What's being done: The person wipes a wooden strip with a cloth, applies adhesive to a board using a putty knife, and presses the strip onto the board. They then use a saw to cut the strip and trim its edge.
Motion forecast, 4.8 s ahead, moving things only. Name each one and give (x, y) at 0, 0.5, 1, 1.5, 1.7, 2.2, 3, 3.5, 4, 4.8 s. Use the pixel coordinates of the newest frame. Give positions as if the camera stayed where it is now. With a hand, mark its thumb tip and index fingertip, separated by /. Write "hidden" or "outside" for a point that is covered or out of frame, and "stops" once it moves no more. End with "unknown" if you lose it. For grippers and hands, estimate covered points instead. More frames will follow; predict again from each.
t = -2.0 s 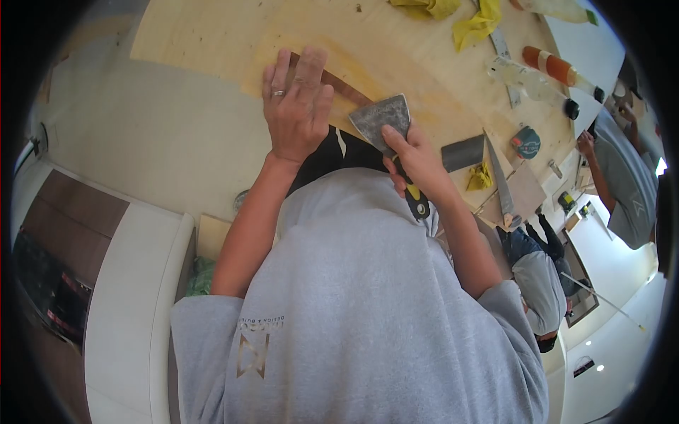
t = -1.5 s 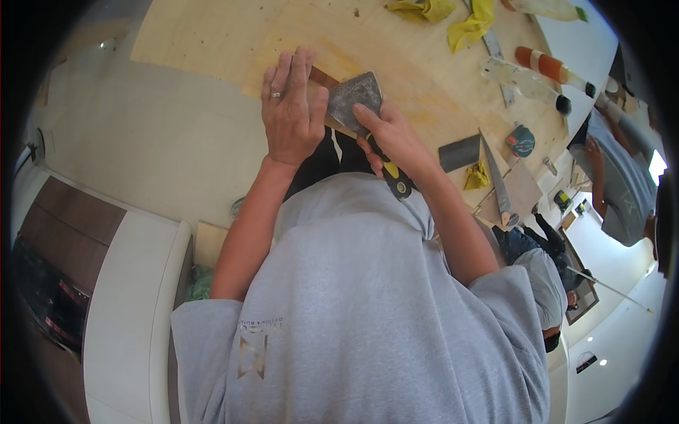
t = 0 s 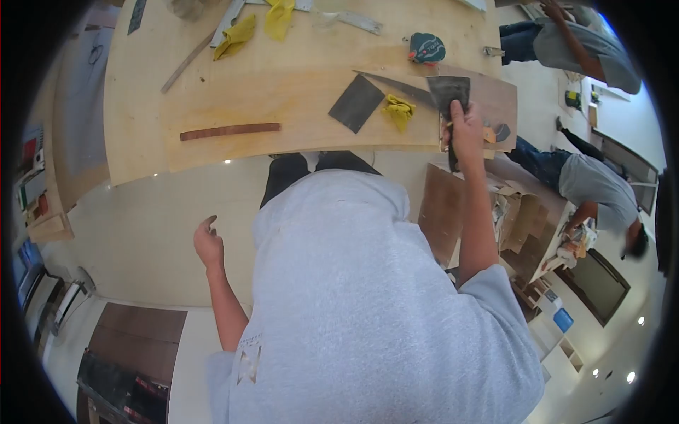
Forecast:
reddish-brown wooden strip: (230, 130) (230, 130) (232, 129) (243, 128) (222, 130) (225, 130) (233, 128) (232, 129) (212, 138) (100, 220)
putty knife with black and yellow handle: (453, 117) (449, 102) (452, 109) stops
small crumpled yellow cloth: (399, 110) (399, 110) (359, 117) (185, 140) (267, 139) (242, 139) (190, 146) (199, 147) (306, 126) (230, 130)
left hand: (212, 225)/(207, 213) (235, 237)/(233, 240) (196, 152)/(187, 133) (183, 155)/(171, 133) (184, 157)/(172, 134) (184, 159)/(171, 134) (180, 161)/(169, 137) (176, 164)/(166, 138) (172, 159)/(169, 150) (121, 230)/(119, 221)
right hand: (451, 101)/(450, 105) (440, 98)/(452, 83) (365, 126)/(356, 107) (190, 146)/(182, 135) (259, 136)/(258, 126) (237, 135)/(242, 131) (193, 139)/(196, 132) (197, 137)/(201, 130) (298, 124)/(306, 114) (210, 103)/(208, 93)

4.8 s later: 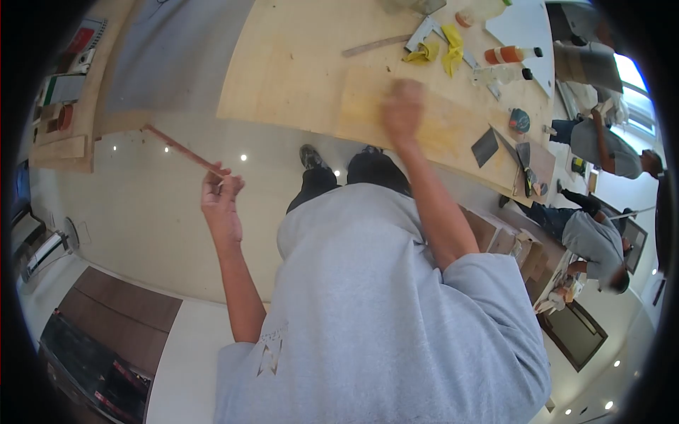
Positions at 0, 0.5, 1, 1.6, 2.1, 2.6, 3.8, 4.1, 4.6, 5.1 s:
reddish-brown wooden strip: (186, 152) (195, 142) (356, 103) (484, 202) (506, 222) (455, 215) (403, 67) (391, 65) (306, 61) (320, 78)
small crumpled yellow cloth: (420, 129) (387, 112) (399, 117) stops
left hand: (227, 174)/(218, 162) (231, 176)/(232, 160) (348, 183)/(349, 173) (446, 242)/(441, 233) (370, 218)/(375, 204) (364, 203)/(369, 190) (346, 136)/(331, 133) (335, 134)/(322, 130) (322, 125)/(292, 115) (317, 128)/(314, 123)
right hand: (390, 94)/(392, 85) (384, 109)/(379, 99) (354, 156)/(346, 146) (480, 203)/(472, 196) (481, 246)/(478, 239) (443, 218)/(443, 215) (401, 87)/(408, 84) (393, 86)/(399, 79) (300, 61)/(299, 69) (312, 64)/(324, 65)

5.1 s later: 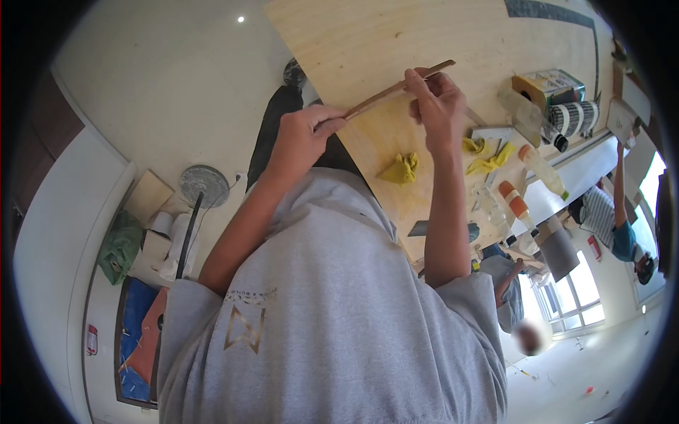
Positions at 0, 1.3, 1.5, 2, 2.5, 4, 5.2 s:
reddish-brown wooden strip: (397, 88) (370, 103) (369, 104) (367, 106) (368, 104) (403, 94) (400, 91)
left hand: (341, 123)/(342, 112) (337, 129)/(337, 117) (333, 131)/(333, 118) (328, 124)/(332, 117) (329, 124)/(331, 122) (361, 116)/(346, 117) (366, 118)/(365, 103)
right hand: (409, 73)/(412, 78) (374, 105)/(369, 101) (373, 106)/(369, 100) (375, 105)/(369, 101) (375, 105)/(368, 101) (421, 89)/(424, 86) (417, 169)/(433, 164)

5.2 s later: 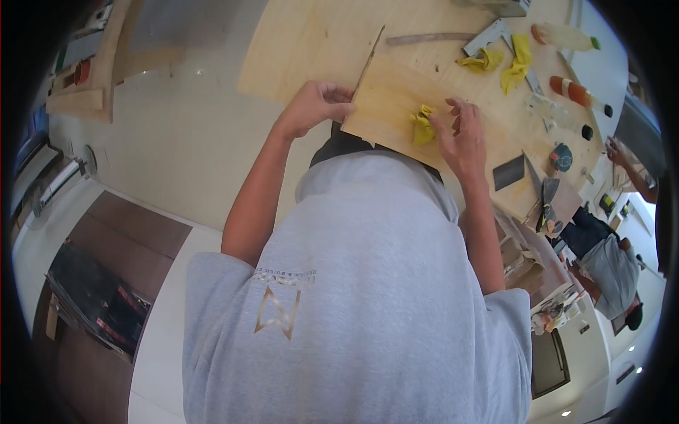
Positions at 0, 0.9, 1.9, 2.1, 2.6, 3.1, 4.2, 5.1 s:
reddish-brown wooden strip: (365, 69) (367, 70) (387, 93) (390, 80) (358, 66) (360, 70) (364, 75) (364, 74)
left hand: (354, 107)/(353, 97) (353, 109)/(356, 99) (354, 112)/(378, 119) (348, 100)/(365, 103) (343, 119)/(342, 105) (346, 120)/(344, 112) (347, 121)/(350, 115) (348, 119)/(350, 117)
right hand: (432, 118)/(445, 103) (424, 122)/(441, 111) (396, 68)/(396, 60) (389, 60)/(399, 60) (352, 59)/(370, 33) (357, 52)/(368, 34) (378, 45)/(381, 37) (368, 56)/(381, 42)

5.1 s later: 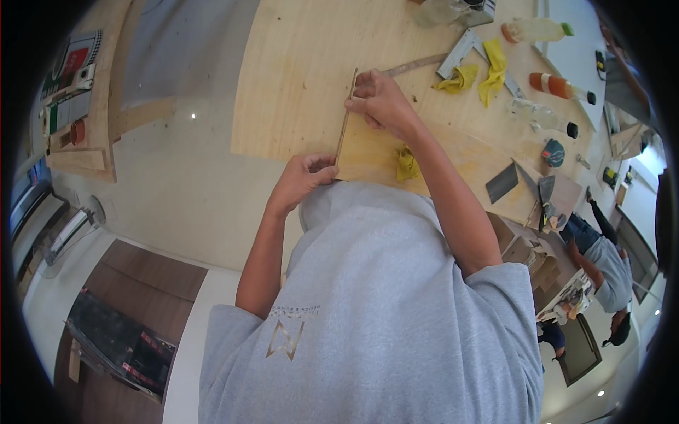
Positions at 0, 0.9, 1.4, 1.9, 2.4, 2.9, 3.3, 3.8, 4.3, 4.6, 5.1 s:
reddish-brown wooden strip: (345, 121) (341, 133) (338, 146) (338, 148) (335, 149) (336, 142) (336, 145) (341, 115) (409, 125) (406, 162) (468, 227)
hand saw with wooden handle: (535, 193) (535, 193) (535, 193) (535, 193) (535, 193) (535, 193) (535, 193) (535, 193) (535, 193) (530, 188) (523, 175)
left hand: (337, 168)/(339, 164) (341, 157)/(338, 148) (339, 169)/(335, 159) (338, 171)/(336, 162) (340, 143)/(339, 135) (341, 140)/(341, 132) (342, 131)/(342, 125) (349, 121)/(345, 103) (411, 131)/(418, 112) (422, 160)/(423, 144) (487, 218)/(484, 206)
right hand: (345, 103)/(356, 84) (349, 104)/(355, 84) (350, 107)/(350, 96) (349, 110)/(350, 96) (349, 106)/(352, 95) (352, 106)/(352, 92) (353, 102)/(350, 93) (439, 132)/(439, 118) (506, 225)/(508, 220) (549, 236)/(554, 230) (550, 224)/(558, 215)

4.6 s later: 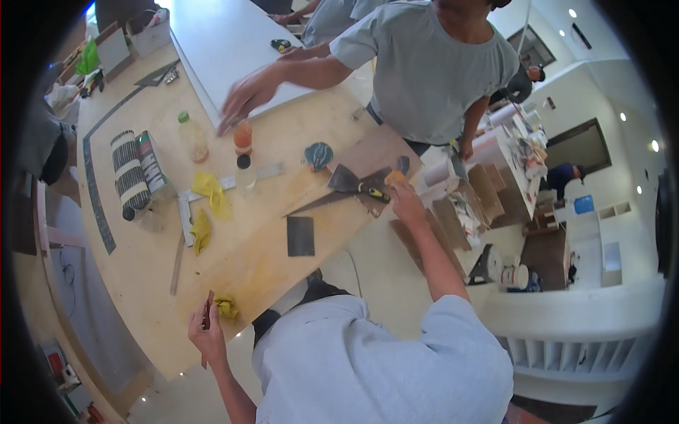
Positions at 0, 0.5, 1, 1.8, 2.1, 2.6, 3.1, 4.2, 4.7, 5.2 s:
reddish-brown wooden strip: (207, 318) (284, 304) (219, 328) (153, 305) (143, 322) (147, 324) (156, 279) (177, 295) (162, 364) (161, 378)
hand saw with wooden handle: (345, 194) (341, 191) (358, 193) (282, 284) (270, 284) (285, 273) (305, 275) (240, 239) (221, 267) (186, 311)
pale thin wooden strip: (177, 263) (177, 263) (177, 263) (172, 253) (155, 270) (156, 259) (173, 216) hidden hidden hidden
left hand: (212, 307)/(205, 299) (290, 282)/(279, 279) (228, 301)/(211, 302) (162, 287)/(158, 282) (149, 303)/(144, 298) (154, 301)/(145, 295) (162, 266)/(153, 256) (183, 289)/(182, 279) (164, 355)/(162, 353) (169, 368)/(168, 361)
right hand: (393, 194)/(391, 185) (396, 181)/(389, 169) (405, 187)/(409, 195) (328, 304)/(335, 314) (316, 302)/(323, 312) (334, 289)/(340, 299) (356, 281)/(361, 294) (313, 267)/(315, 281) (278, 316)/(278, 307) (206, 371)/(210, 369)

